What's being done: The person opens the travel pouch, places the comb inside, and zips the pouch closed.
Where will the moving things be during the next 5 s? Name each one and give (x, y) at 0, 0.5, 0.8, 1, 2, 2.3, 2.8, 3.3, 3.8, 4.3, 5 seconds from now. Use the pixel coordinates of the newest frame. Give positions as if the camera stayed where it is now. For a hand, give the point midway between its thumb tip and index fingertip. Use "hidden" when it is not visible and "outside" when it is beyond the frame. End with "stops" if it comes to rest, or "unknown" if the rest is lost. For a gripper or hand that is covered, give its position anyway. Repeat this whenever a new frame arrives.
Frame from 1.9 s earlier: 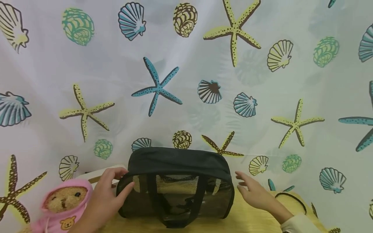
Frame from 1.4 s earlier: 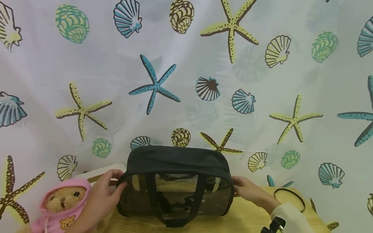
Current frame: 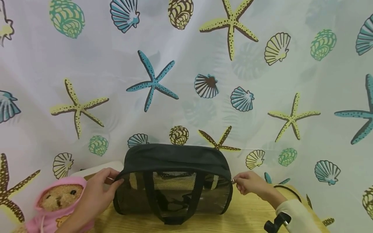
right hand: (218, 174) (220, 169) (220, 167) (220, 166) (214, 161) (211, 160) (209, 158) (205, 157) (202, 157) (199, 156) (191, 155)

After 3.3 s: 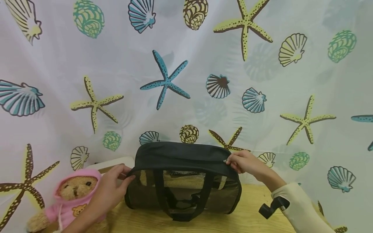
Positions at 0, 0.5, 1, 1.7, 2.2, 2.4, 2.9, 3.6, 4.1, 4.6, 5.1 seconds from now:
right hand: (215, 157) (212, 156) (209, 156) (201, 154) (198, 154) (196, 153) (190, 152) (179, 149) (173, 149) (167, 148) (161, 149)

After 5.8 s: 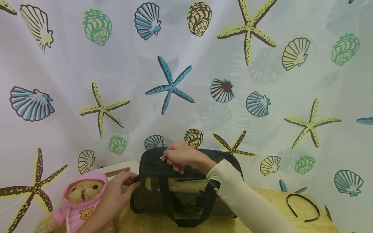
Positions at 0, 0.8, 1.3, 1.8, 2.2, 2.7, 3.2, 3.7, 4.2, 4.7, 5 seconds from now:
left hand: (136, 175) (136, 175) (136, 176) (136, 175) (134, 176) (141, 162) (156, 161) (160, 163) (163, 163) stops
right hand: (156, 153) (151, 155) (147, 157) (146, 159) (151, 163) (154, 165) (162, 165) (166, 165) (170, 165) (183, 166) (190, 167)

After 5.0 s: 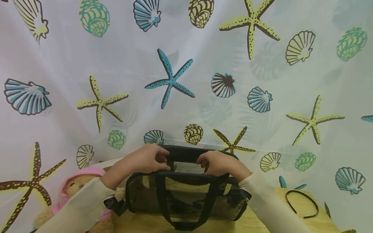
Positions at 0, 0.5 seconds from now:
right hand: (190, 163) (204, 166)

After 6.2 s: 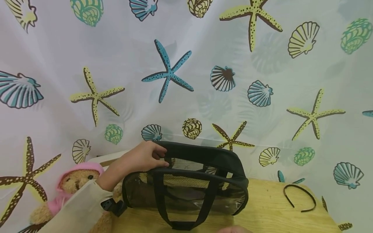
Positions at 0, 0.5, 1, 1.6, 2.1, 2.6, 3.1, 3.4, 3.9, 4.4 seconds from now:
purple comb: hidden (225, 226) (217, 179) (213, 153) (207, 151) (201, 158) (202, 160) (202, 159) (199, 166) (195, 171)
right hand: (203, 226) (208, 212) (218, 169) (213, 148) (207, 146) (201, 151) (201, 153) (201, 153) (198, 157) (196, 158)

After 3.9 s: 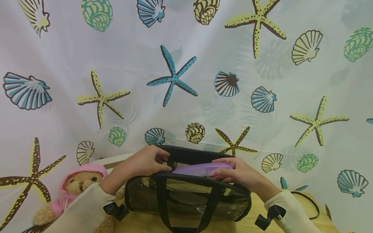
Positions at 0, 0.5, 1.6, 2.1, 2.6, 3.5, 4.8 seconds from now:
purple comb: (202, 170) (198, 175) (196, 182) (195, 184) (195, 187) (200, 210) (200, 210)
left hand: (163, 158) (164, 158) (165, 158) (164, 159) (164, 158) (163, 154) (136, 168)
right hand: (201, 161) (199, 162) (196, 165) (195, 166) (195, 167) (194, 167) (147, 156)

